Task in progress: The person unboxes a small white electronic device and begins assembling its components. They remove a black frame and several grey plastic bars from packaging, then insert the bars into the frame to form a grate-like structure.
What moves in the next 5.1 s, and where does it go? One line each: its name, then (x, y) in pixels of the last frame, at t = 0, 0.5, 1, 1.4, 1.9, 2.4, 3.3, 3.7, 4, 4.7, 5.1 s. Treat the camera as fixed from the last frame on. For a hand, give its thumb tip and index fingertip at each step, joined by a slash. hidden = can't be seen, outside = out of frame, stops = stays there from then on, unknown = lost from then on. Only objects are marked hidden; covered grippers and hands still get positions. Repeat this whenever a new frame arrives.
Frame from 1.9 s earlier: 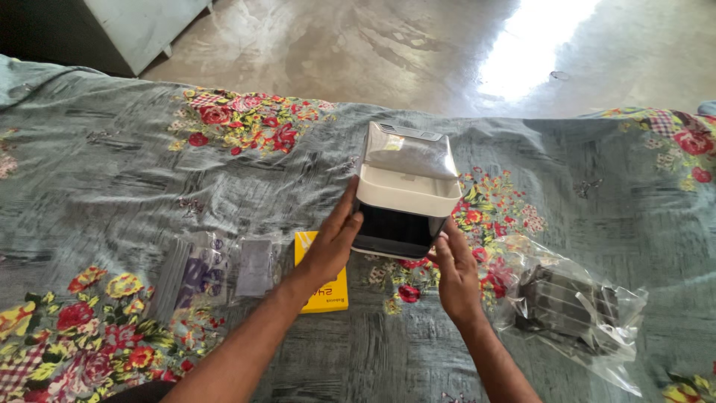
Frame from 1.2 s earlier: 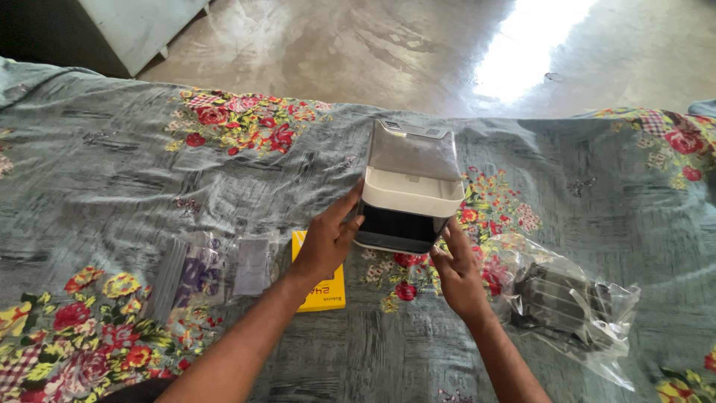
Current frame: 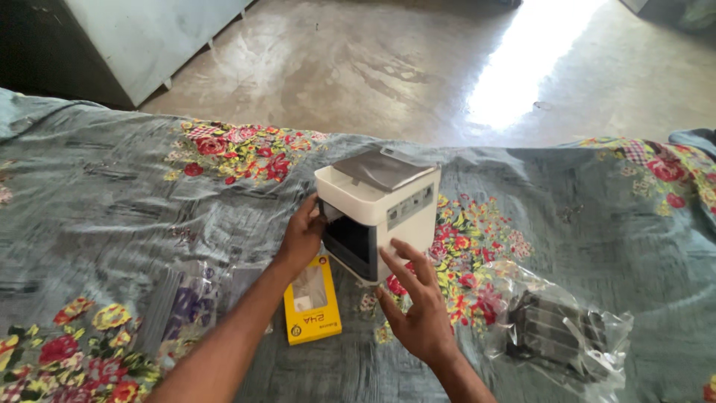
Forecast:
white cube-shaped mini air cooler: (380, 213) (408, 222) (402, 241) (406, 241) (402, 240) (399, 240) (400, 240) (406, 239) (410, 240) (400, 241) (403, 243)
dark grey frame with black tray: (348, 242) (359, 231) (353, 243) (359, 230) (356, 227) (354, 229) (356, 230) (361, 232) (364, 233) (357, 232) (358, 236)
left hand: (324, 217)/(332, 191) (357, 229)/(362, 207) (350, 239)/(361, 243) (364, 237)/(361, 224) (362, 236)/(365, 217) (362, 239)/(363, 220) (365, 243)/(362, 225) (368, 245)/(366, 226) (373, 247)/(369, 228) (366, 241)/(365, 223) (361, 250)/(349, 251)
right hand: (379, 293)/(384, 250) (404, 274)/(446, 236) (405, 284)/(446, 251) (444, 256)/(461, 238) (428, 258)/(452, 231) (422, 258)/(442, 228) (422, 263)/(418, 229) (402, 277)/(392, 230) (402, 276)/(391, 226) (405, 264)/(420, 230) (423, 268)/(457, 261)

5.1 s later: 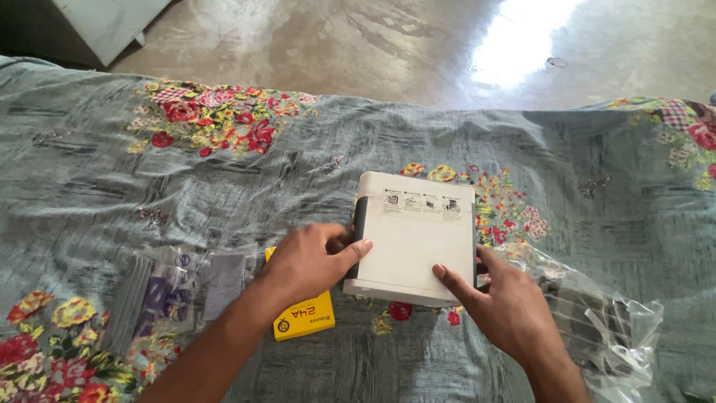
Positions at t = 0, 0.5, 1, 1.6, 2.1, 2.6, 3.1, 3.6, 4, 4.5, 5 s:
white cube-shaped mini air cooler: (413, 237) (413, 235) (413, 212) (420, 207) (408, 210) (399, 215) (396, 211) (402, 208) (431, 200) (406, 211) (410, 211)
dark grey frame with black tray: (359, 229) (359, 227) (356, 208) (370, 218) (367, 224) (377, 249) (374, 240) (390, 241) (429, 219) (405, 230) (407, 236)
left hand: (363, 247)/(349, 246) (371, 242)/(354, 256) (370, 233)/(351, 237) (403, 264)/(387, 259) (415, 262)/(388, 264) (406, 267)/(399, 250) (408, 254)/(398, 244) (352, 209)/(341, 186) (366, 240)/(365, 176) (360, 264)/(349, 195) (365, 277)/(344, 203)
right hand: (437, 270)/(475, 257) (436, 264)/(465, 245) (435, 254)/(466, 216) (457, 247)/(484, 211) (451, 245)/(476, 212) (454, 243)/(472, 213) (442, 248)/(473, 219) (432, 258)/(474, 215) (486, 243)/(436, 228) (464, 251)/(444, 252) (399, 279)/(400, 245)

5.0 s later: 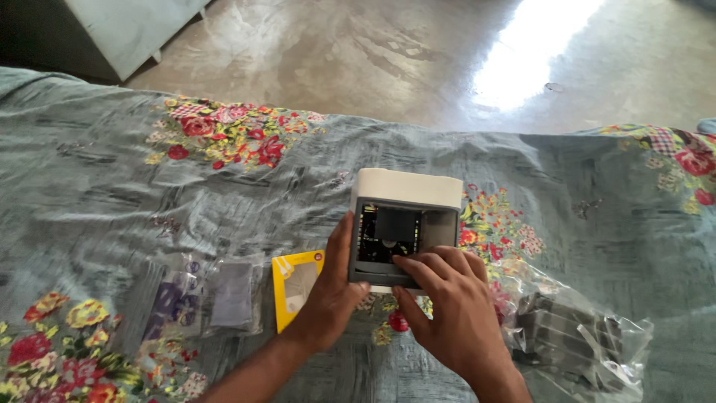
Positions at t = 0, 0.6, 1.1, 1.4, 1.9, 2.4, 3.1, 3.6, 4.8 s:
white cube-shaped mini air cooler: (407, 225) (405, 226) (405, 223) (404, 224) (408, 240) (412, 252) (413, 266) (412, 265) (412, 271)
dark grey frame with black tray: (404, 249) (403, 250) (405, 250) (408, 248) (412, 276) (412, 322) (409, 347) stops
left hand: (363, 288)/(345, 216) (384, 294)/(345, 216) (380, 295)/(346, 217) (380, 292)/(345, 218) (374, 318)/(345, 233) (355, 337)/(350, 266) (342, 306)/(349, 274) stops
right hand: (395, 290)/(397, 257) (398, 289)/(394, 259) (399, 297)/(397, 259) (399, 299)/(395, 254) (402, 330)/(398, 293) (402, 372)/(393, 346) (394, 391)/(387, 365) (391, 391)/(384, 361) outside/(386, 362)

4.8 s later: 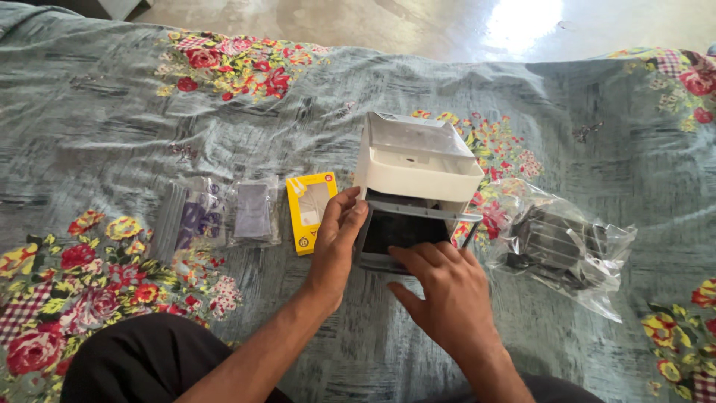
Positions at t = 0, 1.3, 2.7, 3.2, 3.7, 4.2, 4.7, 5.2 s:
white cube-shaped mini air cooler: (416, 179) (417, 175) (413, 164) (412, 160) (408, 150) (404, 137) stops
dark grey frame with black tray: (414, 237) (417, 243) (419, 207) (427, 190) (427, 168) (427, 145) (424, 147) (428, 133)
left hand: (358, 205)/(362, 190) (356, 206)/(361, 179) (373, 231)/(363, 181) (377, 230)/(361, 170) (383, 206)/(366, 148) (378, 185)/(360, 130) (369, 196)/(361, 131) (372, 193)/(363, 138)
right hand: (394, 288)/(395, 252) (402, 287)/(396, 258) (431, 244)/(460, 201) (442, 226)/(473, 188) (452, 198)/(475, 165) (467, 176)/(481, 138) (457, 187)/(471, 149) (465, 163)/(472, 126)

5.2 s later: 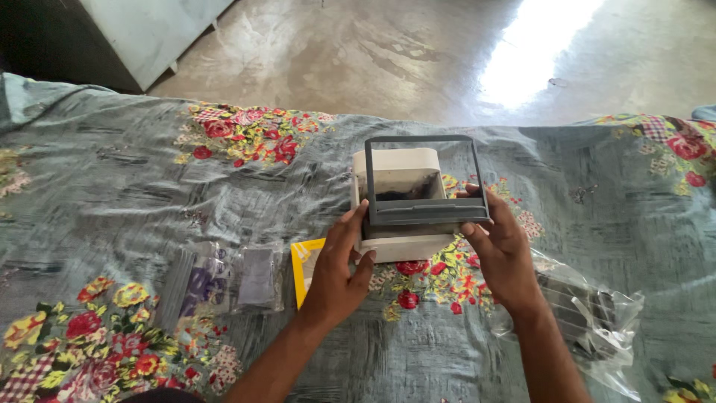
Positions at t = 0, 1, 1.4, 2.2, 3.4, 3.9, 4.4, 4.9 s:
dark grey frame with black tray: (425, 196) (433, 218) (436, 256) (418, 308) (415, 319) (414, 326) (406, 323) (403, 317)
left hand: (371, 255)/(361, 202) (369, 257)/(366, 220) (367, 276)/(373, 250) (369, 320)/(379, 292) (356, 293)/(371, 291) (377, 308)/(392, 303) (371, 303)/(383, 295) (350, 288)/(357, 272)
right hand: (463, 226)/(468, 189) (475, 259)/(490, 214) (477, 303)/(495, 258) (469, 347)/(468, 305) (479, 330)/(466, 315) (464, 329)/(458, 315) (495, 323)/(477, 311) (472, 332)/(464, 311)

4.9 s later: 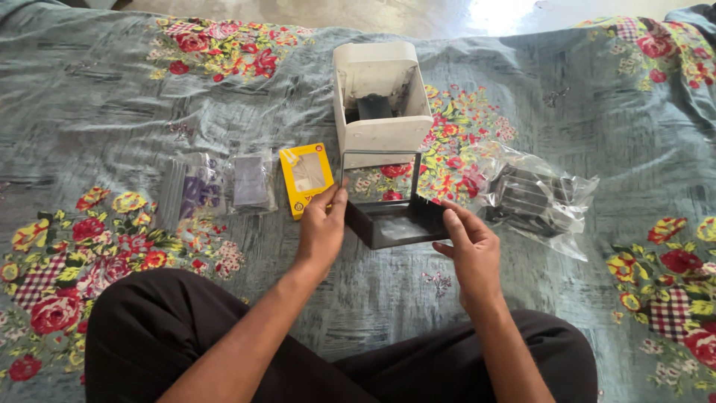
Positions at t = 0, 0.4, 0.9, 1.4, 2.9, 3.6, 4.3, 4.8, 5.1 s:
left hand: (344, 188)/(349, 177) (339, 190)/(349, 202) (339, 201)/(343, 182) (340, 200)/(349, 184) stops
right hand: (450, 215)/(444, 203) (436, 220)/(436, 206) (432, 225)/(431, 214) (433, 226)/(430, 213) (503, 207)/(491, 199) (406, 247)/(421, 220) (406, 246)/(422, 219) (405, 246)/(420, 220) (406, 245)/(427, 214)

